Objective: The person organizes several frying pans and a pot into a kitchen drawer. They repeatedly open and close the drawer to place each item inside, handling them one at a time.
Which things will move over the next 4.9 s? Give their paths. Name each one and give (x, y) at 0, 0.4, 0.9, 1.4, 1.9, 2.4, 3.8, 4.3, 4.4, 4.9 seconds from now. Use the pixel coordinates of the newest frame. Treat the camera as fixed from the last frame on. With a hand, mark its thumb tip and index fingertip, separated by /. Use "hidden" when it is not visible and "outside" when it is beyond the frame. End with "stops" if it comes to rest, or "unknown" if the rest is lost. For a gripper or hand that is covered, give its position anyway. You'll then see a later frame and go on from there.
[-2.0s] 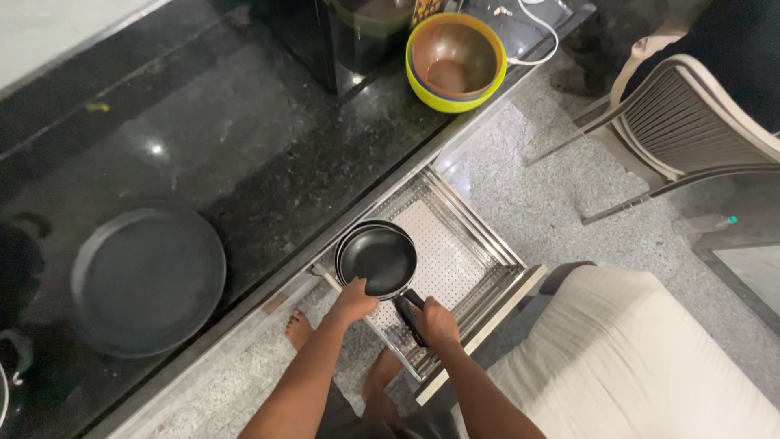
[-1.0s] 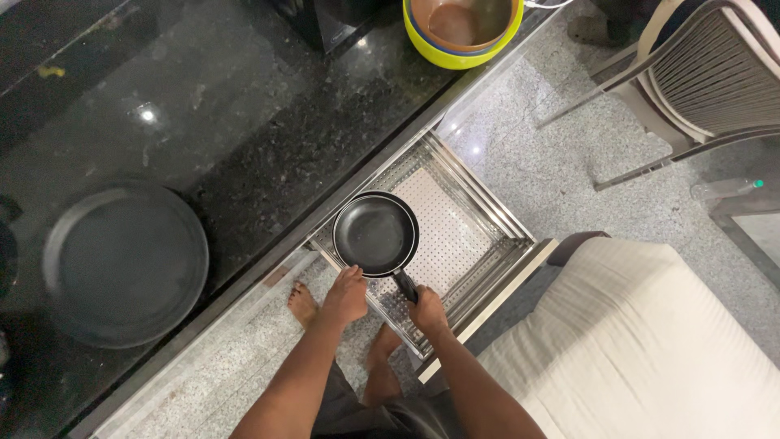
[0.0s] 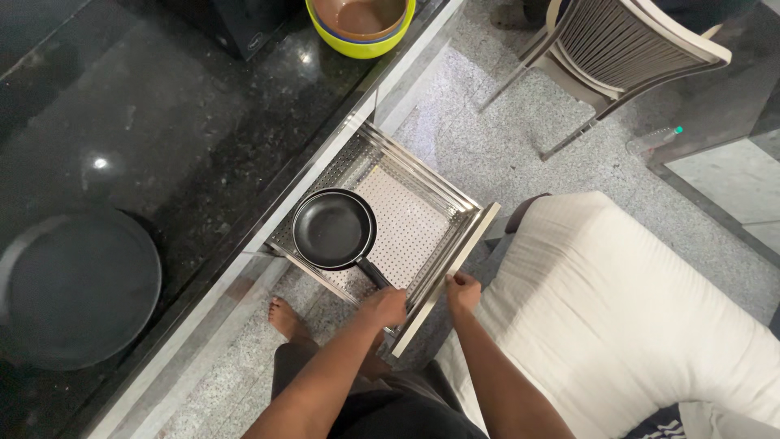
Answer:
steel basket drawer: (384, 232) (388, 230) (378, 219) (359, 211) (345, 191) (330, 179) (321, 184) (332, 177) (334, 175) (341, 188)
left hand: (398, 311)/(399, 303) (412, 336)/(425, 306) (389, 324)/(401, 291) (371, 304)/(363, 275) (355, 283)/(334, 250) (327, 260)/(309, 226) (315, 249)/(294, 211) (317, 240)/(318, 217) (319, 239)/(319, 212) (319, 245)/(321, 248)
right hand: (448, 274)/(455, 273) (450, 275)/(450, 274) (426, 260)/(432, 263) (396, 242)/(394, 231) (385, 222)/(382, 185) (366, 188)/(357, 157) (362, 175)/(358, 157) (373, 187)/(363, 159) (377, 192)/(368, 162) (395, 214)/(385, 185)

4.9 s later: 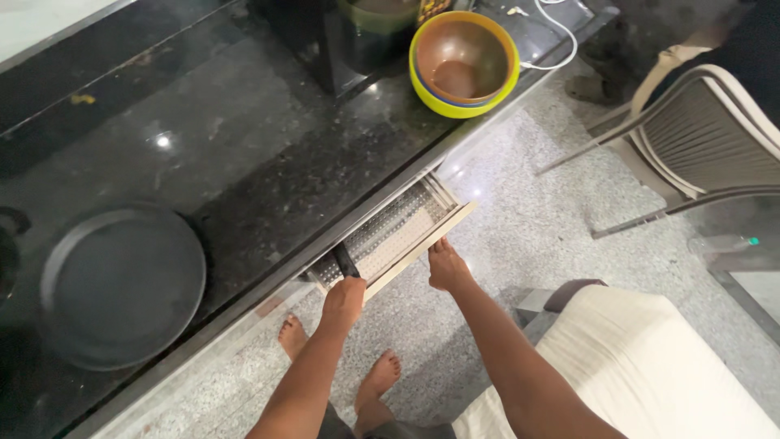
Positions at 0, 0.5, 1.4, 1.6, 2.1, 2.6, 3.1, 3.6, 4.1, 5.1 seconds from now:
steel basket drawer: (390, 235) (405, 247) (408, 258) (411, 262) (419, 273) (425, 290) (434, 299) hidden hidden hidden
left hand: (357, 292)/(357, 295) (385, 327)/(379, 322) (390, 331)/(386, 336) (393, 339)/(389, 343) (418, 367)/(414, 363) (430, 389)/(427, 388) (436, 400)/(434, 384) (414, 311)/(416, 303) (272, 274)/(284, 248) outside
right hand: (438, 272)/(433, 239) (454, 292)/(451, 264) (438, 301)/(448, 277) (443, 308)/(452, 285) (464, 329)/(470, 304) (483, 359)/(486, 330) (489, 362)/(491, 339) (464, 304)/(466, 296) (339, 257)/(339, 252) outside

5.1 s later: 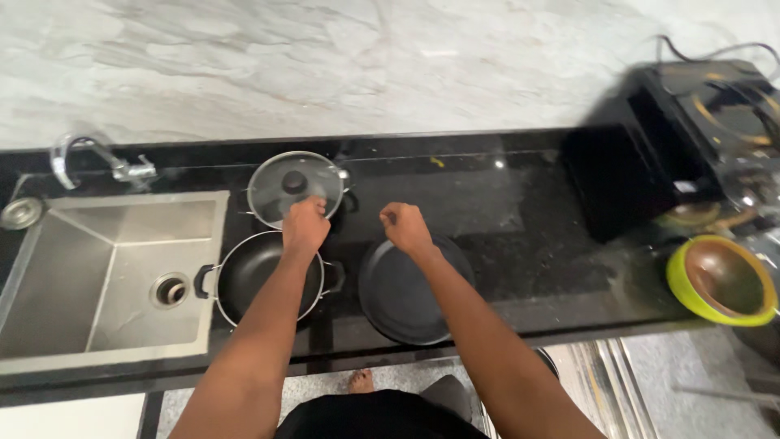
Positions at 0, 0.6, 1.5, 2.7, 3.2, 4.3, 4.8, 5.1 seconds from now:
black two-handled pan: (266, 280) (266, 280) (271, 274) (293, 276) (288, 281) (333, 270) (447, 275) (529, 314)
left hand: (317, 218)/(323, 204) (227, 245)/(219, 240) (195, 267)/(195, 278) (217, 263)/(224, 275) (213, 271)/(213, 279) (265, 242)/(261, 258) (393, 228)/(383, 243) (489, 252)/(471, 265)
right hand: (383, 218)/(383, 213) (317, 254)/(341, 258) (326, 260)/(327, 266) (350, 265)/(351, 271) (342, 266)/(343, 272) (391, 263)/(398, 274) (509, 287)/(509, 303) (597, 343)/(590, 358)

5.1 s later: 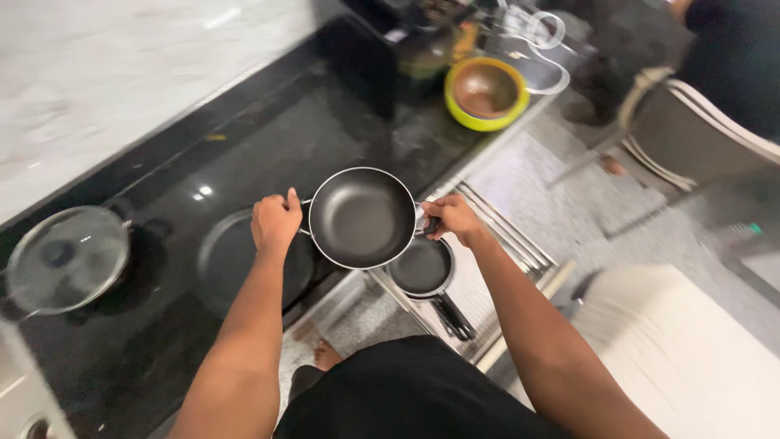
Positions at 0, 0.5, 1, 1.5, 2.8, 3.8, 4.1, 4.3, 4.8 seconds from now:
black two-handled pan: (362, 218) (489, 237) (500, 254) (486, 250) (486, 258) (488, 253) stops
left hand: (294, 191)/(291, 212) (443, 196)/(429, 203) (461, 226)/(456, 209) (464, 217)/(462, 207) (479, 226)/(478, 209) (473, 237)/(470, 216) (475, 239)/(473, 224) (444, 254)/(439, 260) (375, 299)/(368, 305)
right hand: (424, 204)/(427, 218) (544, 248)/(540, 262) (544, 279)/(538, 286) (513, 290)/(511, 290) (494, 301)/(493, 296) (489, 280)/(492, 283) (500, 260)/(505, 262) stops

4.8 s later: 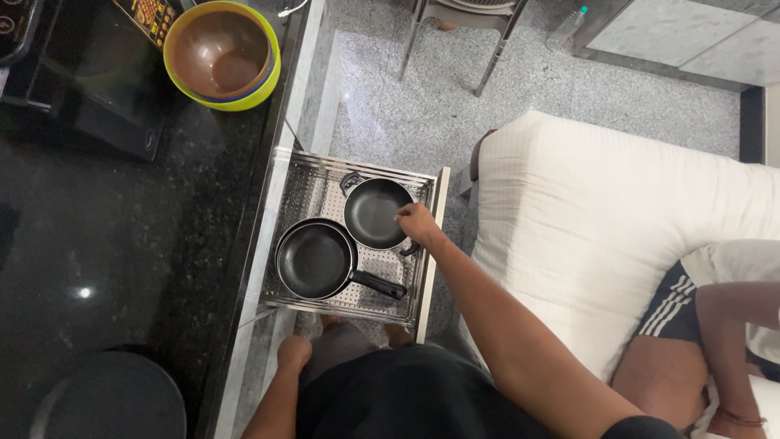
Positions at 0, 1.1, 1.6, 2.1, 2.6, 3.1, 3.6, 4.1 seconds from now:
left hand: (306, 336)/(305, 343) (352, 197)/(356, 194) (278, 222)/(280, 211) (110, 334)/(109, 315) outside outside outside outside
right hand: (398, 218)/(400, 215) (391, 187)/(393, 185) (334, 190)/(336, 188) (168, 277)/(166, 277) (15, 433)/(17, 432) outside outside outside

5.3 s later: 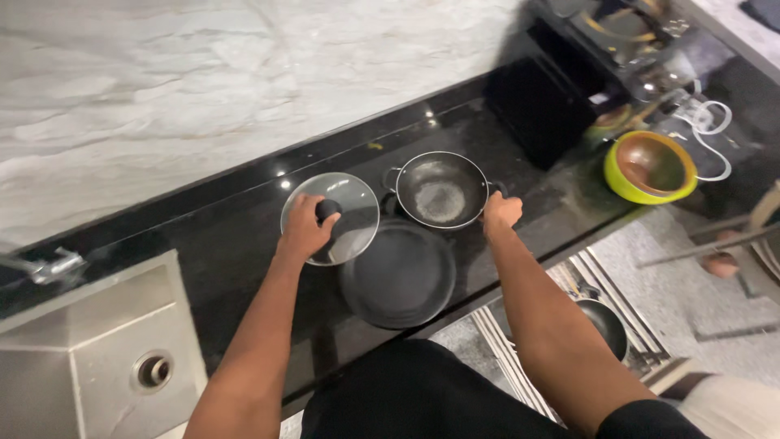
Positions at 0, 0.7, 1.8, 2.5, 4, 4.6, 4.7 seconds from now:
worn two-handled pot: (441, 190) (498, 201) (544, 216) (656, 316) (605, 325) stops
glass lid with black knob: (330, 218) (386, 245) (382, 237) (382, 237) hidden hidden hidden
left hand: (337, 217)/(322, 198) (400, 245)/(386, 225) (486, 201)/(474, 191) (588, 273)/(574, 270) (585, 284)/(588, 281) (577, 293)/(579, 278) (579, 293)/(582, 277)
right hand: (497, 193)/(498, 200) (546, 209)/(543, 217) (588, 229)/(577, 235) (689, 353)/(682, 350) (602, 375)/(598, 380) (601, 369)/(596, 375) (601, 369)/(595, 375)

